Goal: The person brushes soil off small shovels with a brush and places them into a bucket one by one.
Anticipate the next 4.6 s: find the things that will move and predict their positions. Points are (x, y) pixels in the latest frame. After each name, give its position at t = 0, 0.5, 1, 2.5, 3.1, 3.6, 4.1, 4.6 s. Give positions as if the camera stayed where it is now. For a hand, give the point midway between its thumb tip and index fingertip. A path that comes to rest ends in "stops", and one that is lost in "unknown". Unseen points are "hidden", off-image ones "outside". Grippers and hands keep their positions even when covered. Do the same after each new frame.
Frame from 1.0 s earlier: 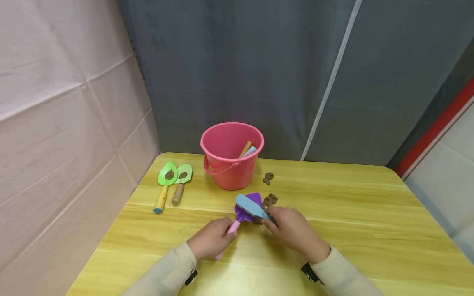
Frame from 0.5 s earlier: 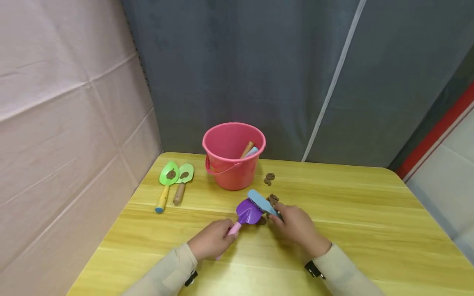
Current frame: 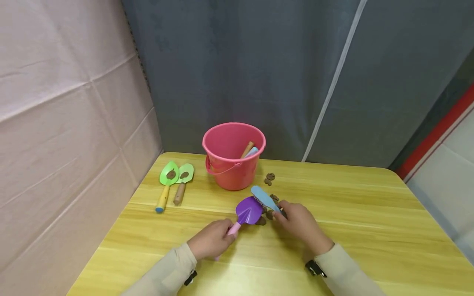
light blue brush: (267, 200) (254, 213) (275, 196) (251, 215) (266, 204) (274, 198) (277, 200) (278, 203)
purple shovel with pink handle: (241, 220) (242, 224) (243, 222) (242, 223) (243, 223) (241, 221) (224, 157) (218, 147)
left hand: (234, 239) (236, 241) (236, 242) (236, 241) (236, 242) (234, 240) (213, 170) (216, 138)
right hand: (276, 216) (265, 228) (283, 211) (263, 230) (274, 221) (282, 213) (285, 215) (286, 218)

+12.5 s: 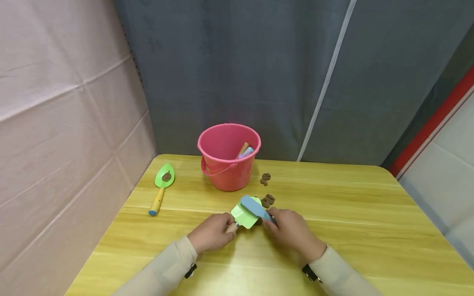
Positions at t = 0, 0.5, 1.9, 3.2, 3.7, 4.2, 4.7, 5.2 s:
light blue brush: (258, 209) (257, 206) (254, 213) (276, 198) (273, 197) (251, 208) (250, 213) (258, 208)
pale green shovel with wooden handle: (238, 223) (237, 221) (238, 224) (229, 207) (230, 213) (236, 215) (240, 219) (239, 223)
small brown soil clump: hidden hidden hidden (238, 197) (238, 203) (245, 204) (251, 206) hidden
left hand: (234, 234) (233, 233) (233, 235) (227, 220) (226, 221) (234, 228) (237, 233) (237, 235)
right hand: (268, 223) (267, 223) (263, 227) (285, 213) (281, 213) (263, 226) (261, 229) (267, 224)

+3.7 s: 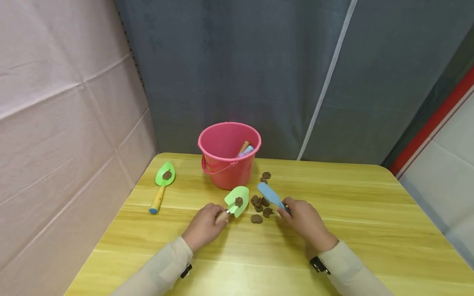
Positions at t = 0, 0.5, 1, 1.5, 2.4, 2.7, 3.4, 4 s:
light blue brush: (273, 196) (251, 207) (250, 211) (258, 207) (263, 199) (248, 216) (266, 197) (259, 203)
pale green shovel with wooden handle: (230, 211) (236, 213) (240, 217) stops
small brown soil clump: (238, 201) (245, 203) (251, 204) hidden hidden hidden hidden hidden
left hand: (226, 219) (234, 226) (237, 231) (237, 233) (234, 232) stops
right hand: (281, 212) (263, 224) (261, 227) (267, 222) (273, 217) (259, 230) (273, 214) (269, 221)

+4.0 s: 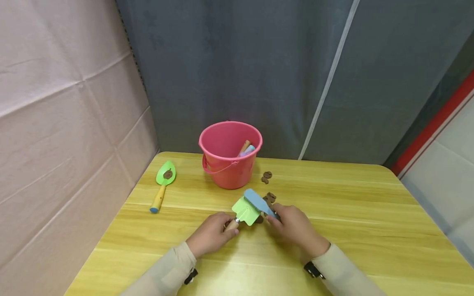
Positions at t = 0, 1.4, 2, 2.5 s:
light blue brush: (260, 203) (268, 198) (255, 210) (281, 194)
pale green shovel with wooden handle: (239, 219) (238, 220) (239, 222) (224, 195)
left hand: (238, 229) (235, 233) (236, 233) (220, 206)
right hand: (270, 220) (277, 215) (265, 226) (287, 211)

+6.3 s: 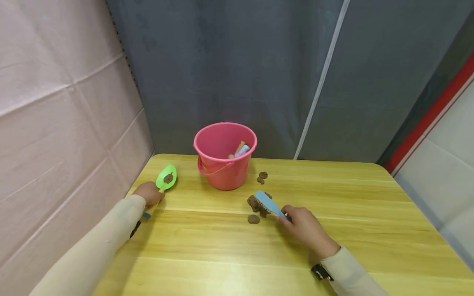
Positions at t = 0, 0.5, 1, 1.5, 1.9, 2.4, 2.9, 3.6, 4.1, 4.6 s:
light blue brush: (270, 204) (266, 202) (258, 203) (257, 206) (262, 201) (253, 208) (254, 209) (258, 207) (272, 200) (253, 206)
green shovel with yellow handle: (160, 192) (190, 213) (231, 214) (241, 216) (240, 217) (240, 217) (240, 217) (237, 221) (230, 222) (234, 217)
round brown soil clump: (168, 178) (202, 199) (242, 204) (248, 204) (252, 204) (255, 202) (256, 203) (259, 207) (261, 209) hidden
left hand: (156, 199) (185, 222) (224, 225) (237, 227) (237, 229) (236, 228) (236, 229) (232, 232) (225, 232) (228, 228)
right hand: (280, 220) (274, 219) (268, 220) (268, 221) (272, 217) (266, 223) (265, 224) (268, 221) (281, 214) (264, 222)

